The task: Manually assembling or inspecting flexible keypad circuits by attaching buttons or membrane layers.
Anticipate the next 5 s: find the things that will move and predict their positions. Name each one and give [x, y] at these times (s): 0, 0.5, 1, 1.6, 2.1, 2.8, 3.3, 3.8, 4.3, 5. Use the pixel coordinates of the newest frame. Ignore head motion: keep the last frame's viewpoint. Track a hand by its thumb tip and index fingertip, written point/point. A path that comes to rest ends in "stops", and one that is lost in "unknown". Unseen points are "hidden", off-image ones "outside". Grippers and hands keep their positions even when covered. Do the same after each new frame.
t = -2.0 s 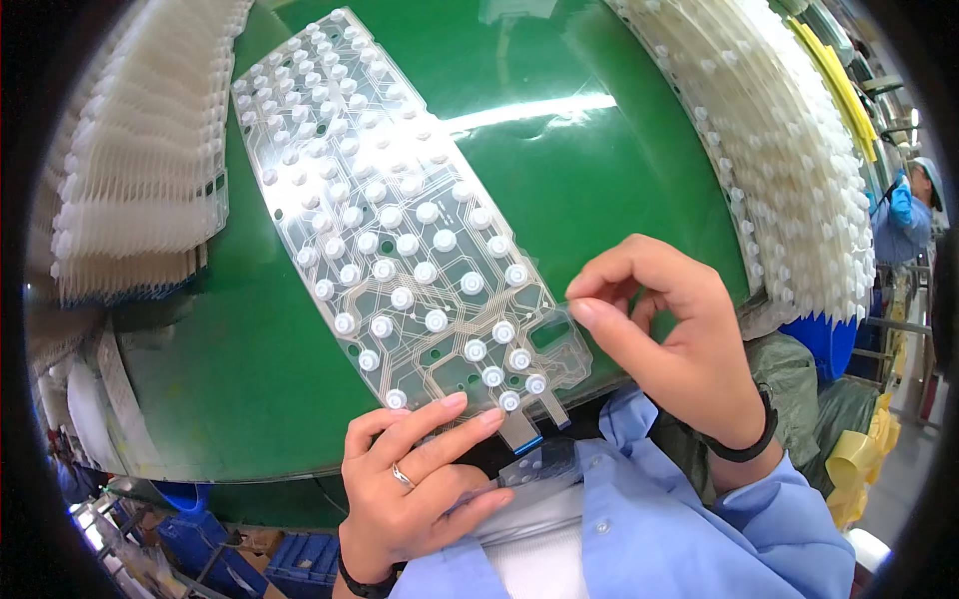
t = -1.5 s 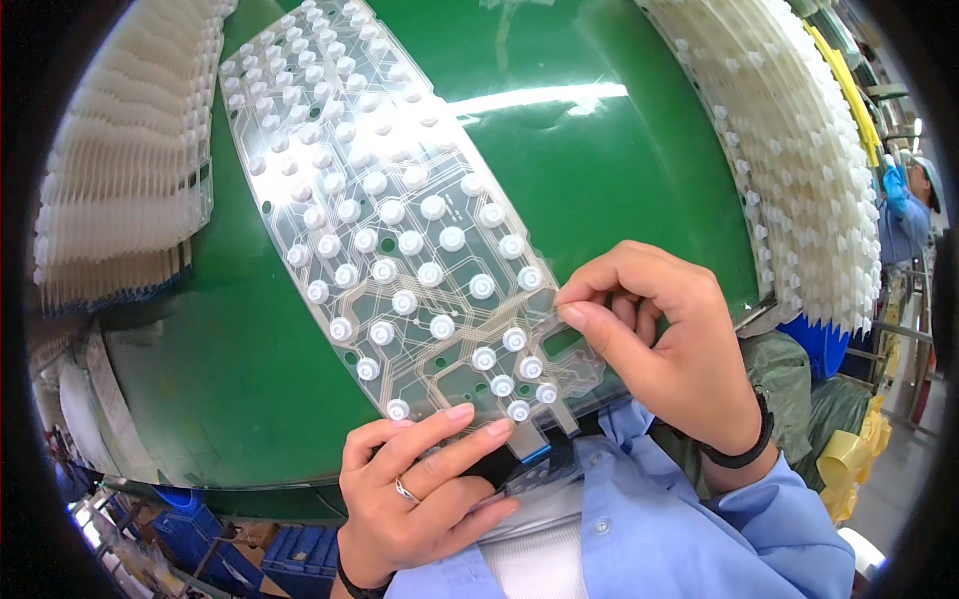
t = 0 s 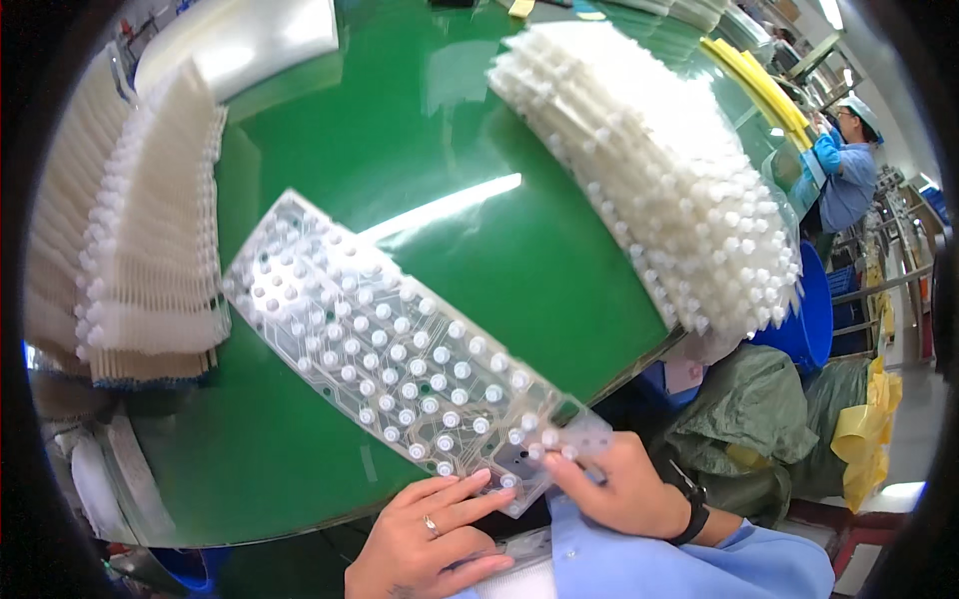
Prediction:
clear keypad membrane with white domes: [402, 356] [689, 115] hidden hidden hidden hidden hidden hidden hidden hidden
clear keypad membrane with white domes: hidden hidden hidden [139, 211] [297, 300] [370, 275] [510, 235] [515, 260] stops
small clear sticker backing sheet: [524, 551] [425, 533] [427, 526] [428, 518] [439, 597] [408, 561] [482, 509] [529, 496] [615, 465] [611, 479]
left hand: [497, 564]/[471, 549] [380, 528]/[359, 523] [394, 500]/[376, 492] [392, 488]/[378, 479] outside/[398, 584] [361, 550]/[350, 533] [459, 493]/[433, 481] [518, 502]/[495, 495] [606, 484]/[585, 464] [584, 476]/[561, 464]
right hand: [549, 467]/[538, 448] [808, 241]/[804, 198] [180, 543]/[67, 435] [79, 143]/[86, 141] [374, 440]/[357, 426] [479, 397]/[442, 375] [561, 407]/[531, 382] [554, 483]/[548, 459] [668, 385]/[673, 370] [622, 368]/[619, 363]

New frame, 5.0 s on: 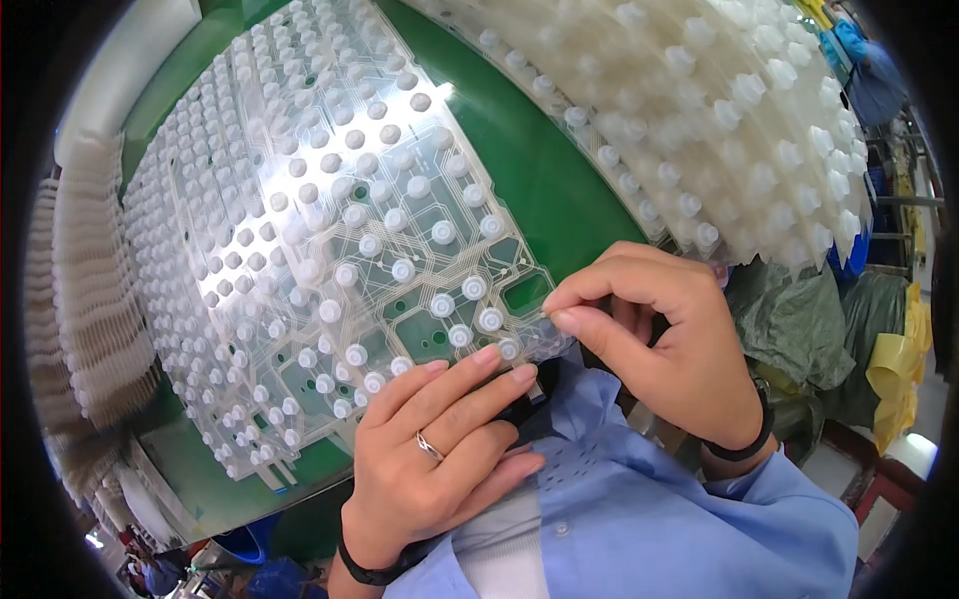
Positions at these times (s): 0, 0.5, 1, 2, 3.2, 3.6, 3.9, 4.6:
small clear sticker backing sheet: [566, 467] [565, 462] [563, 458] [567, 462] [522, 453] stops
right hand: [571, 315]/[566, 306] [572, 316]/[560, 300] [569, 310]/[554, 296] [574, 303]/[586, 195] [566, 284]/[567, 280] [560, 286]/[560, 279] [564, 285]/[565, 281] [592, 286]/[604, 272]

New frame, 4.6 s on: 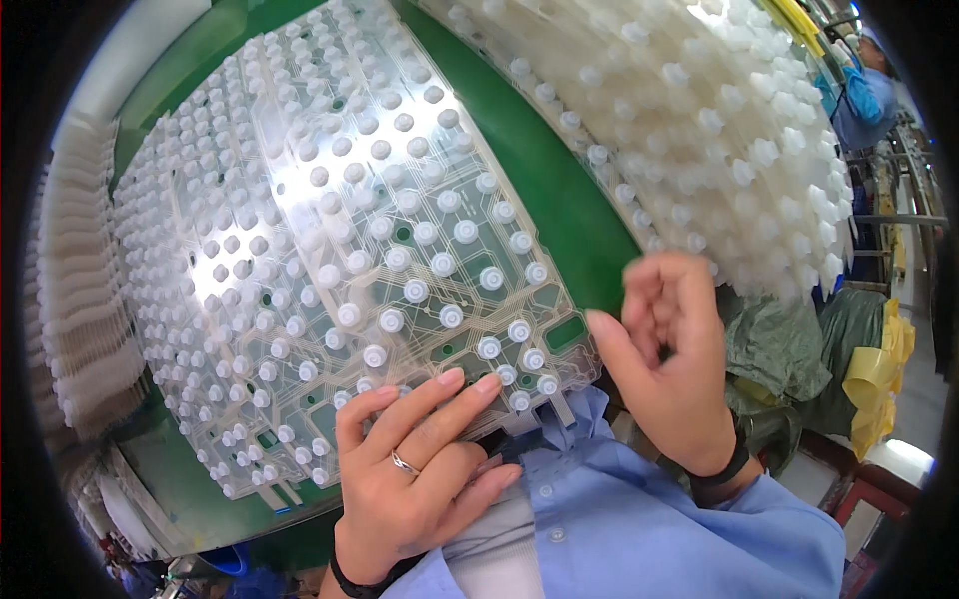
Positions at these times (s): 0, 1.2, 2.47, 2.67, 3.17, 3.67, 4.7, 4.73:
clear keypad membrane with white domes: [244, 255] [244, 255] [318, 234] [318, 240] [319, 244] [318, 246] [305, 255] [305, 255]
small clear sticker backing sheet: [532, 461] [479, 499] [508, 464] [503, 458] [502, 455] [508, 451] [497, 504] [493, 508]
left hand: [506, 472]/[463, 477] [447, 500]/[405, 490] [492, 481]/[448, 482] [494, 481]/[446, 481] [498, 483]/[446, 482] [494, 479]/[446, 480] [482, 507]/[458, 495] [484, 509]/[458, 497]

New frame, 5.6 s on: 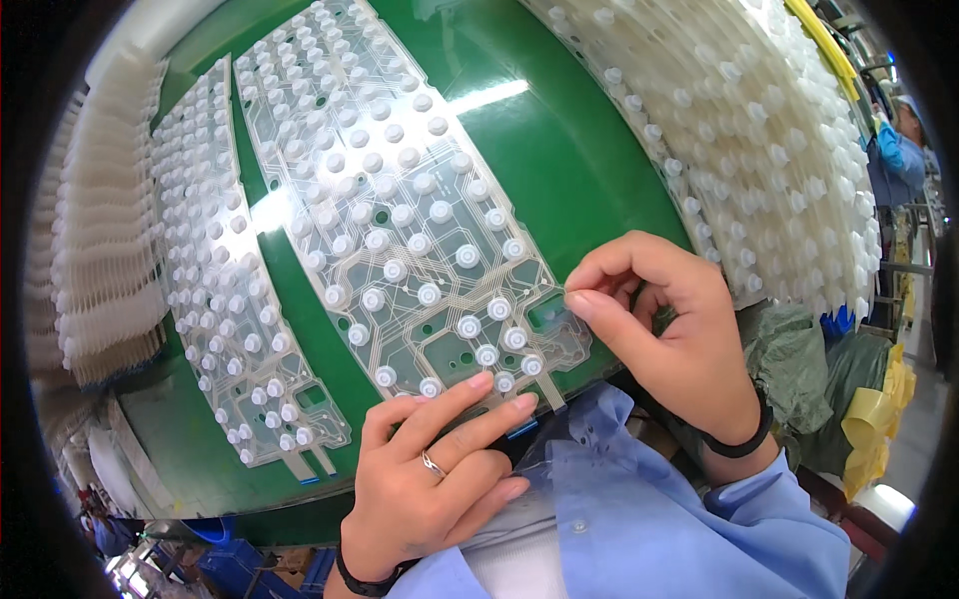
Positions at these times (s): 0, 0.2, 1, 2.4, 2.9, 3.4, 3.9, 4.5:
left hand: [517, 479]/[483, 481] [521, 486]/[479, 482] [522, 488]/[481, 486] [509, 421]/[483, 414] [510, 469]/[474, 460] stops
right hand: [584, 300]/[583, 292] [563, 282]/[564, 279] [562, 281]/[563, 274] [577, 323]/[579, 320] [575, 299]/[576, 295] [570, 305]/[568, 301] [566, 307]/[569, 301] [566, 312]/[573, 304]

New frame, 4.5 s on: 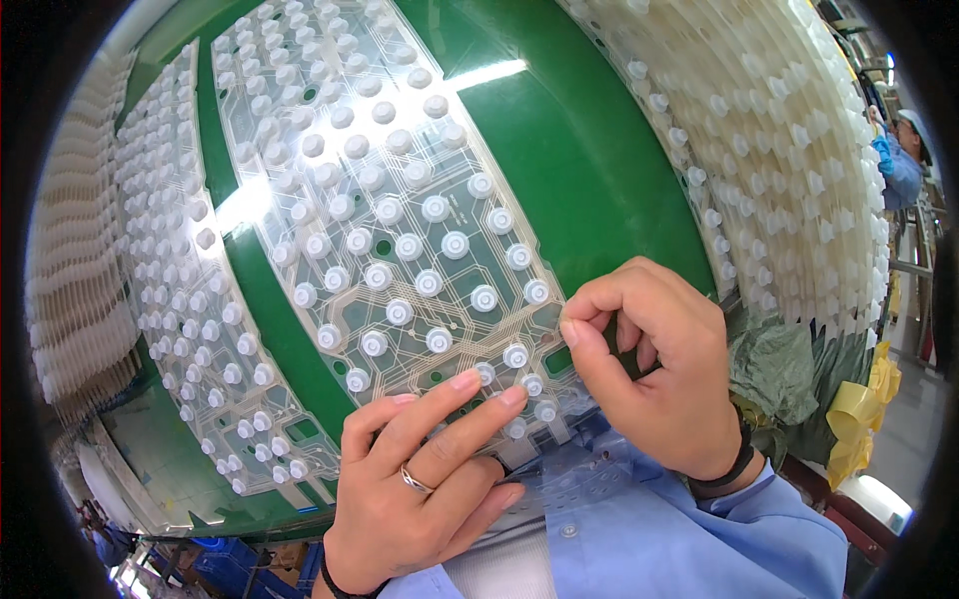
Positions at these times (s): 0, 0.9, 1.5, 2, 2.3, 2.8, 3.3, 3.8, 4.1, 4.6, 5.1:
clear keypad membrane with white domes: [397, 222] [391, 219] [391, 219] [391, 219] [452, 142] [490, 144] stops
clear keypad membrane with white domes: [186, 285] [186, 285] [186, 285] [186, 285] [253, 319] [267, 320] [264, 330] [263, 334] [263, 334] [251, 363] [257, 370]
small clear sticker backing sheet: [566, 476] [476, 538] [454, 546] [369, 525] [478, 511] [469, 502] [470, 504] [470, 503] [469, 501] [450, 535] [481, 529]
left hand: [512, 490]/[473, 484] [456, 540]/[431, 533] [430, 554]/[403, 554] [334, 531]/[309, 535] [451, 530]/[418, 531] [445, 527]/[407, 525] [448, 528]/[407, 527] [446, 526]/[408, 526] [445, 525]/[407, 525] [422, 532]/[391, 535] [454, 552]/[414, 556]
right hand: [578, 328]/[587, 323] [513, 533]/[502, 514] [504, 534]/[487, 513] [477, 518]/[466, 511] [604, 363]/[602, 351] [466, 397]/[463, 390] [468, 395]/[465, 389] [467, 394]/[465, 390] [468, 390]/[458, 372] [502, 535]/[498, 513] [555, 538]/[544, 548]

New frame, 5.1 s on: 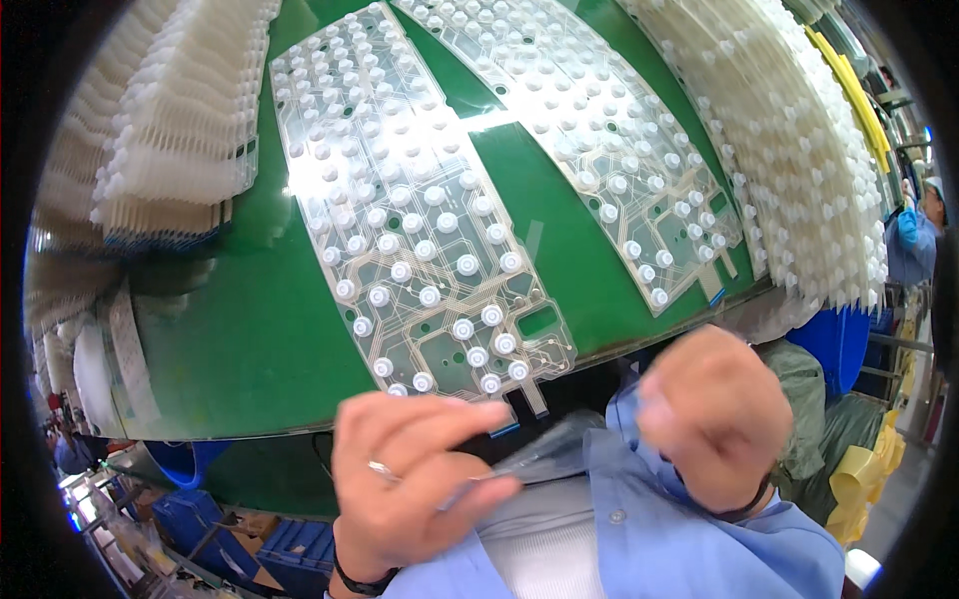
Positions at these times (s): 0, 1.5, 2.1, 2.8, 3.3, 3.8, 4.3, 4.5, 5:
clear keypad membrane with white domes: [599, 132] [599, 132] [599, 132] [565, 161] [424, 180] [494, 204] [842, 99] [800, 91] hidden
clear keypad membrane with white domes: [408, 210] [399, 211] [399, 211] [393, 193] [409, 181] [497, 207] [849, 103] [806, 95] hidden
small clear sticker backing sheet: [539, 452] [549, 426] [552, 425] [525, 443] [526, 462] [577, 491] [409, 407] [384, 388] [412, 393]
left hand: [503, 479]/[460, 477] [515, 454]/[477, 450] [513, 452]/[476, 451] [484, 458]/[452, 460] [500, 473]/[479, 458] [542, 490]/[523, 474] [349, 418]/[338, 411] [338, 401]/[324, 396] [370, 394]/[352, 387]
right hand: [632, 432]/[631, 425] [563, 325]/[553, 315] [566, 338]/[552, 303] [706, 336]/[691, 300] [537, 399]/[496, 350] [606, 371]/[592, 372] [895, 288]/[895, 254] [881, 270]/[914, 254] [88, 234]/[83, 184]

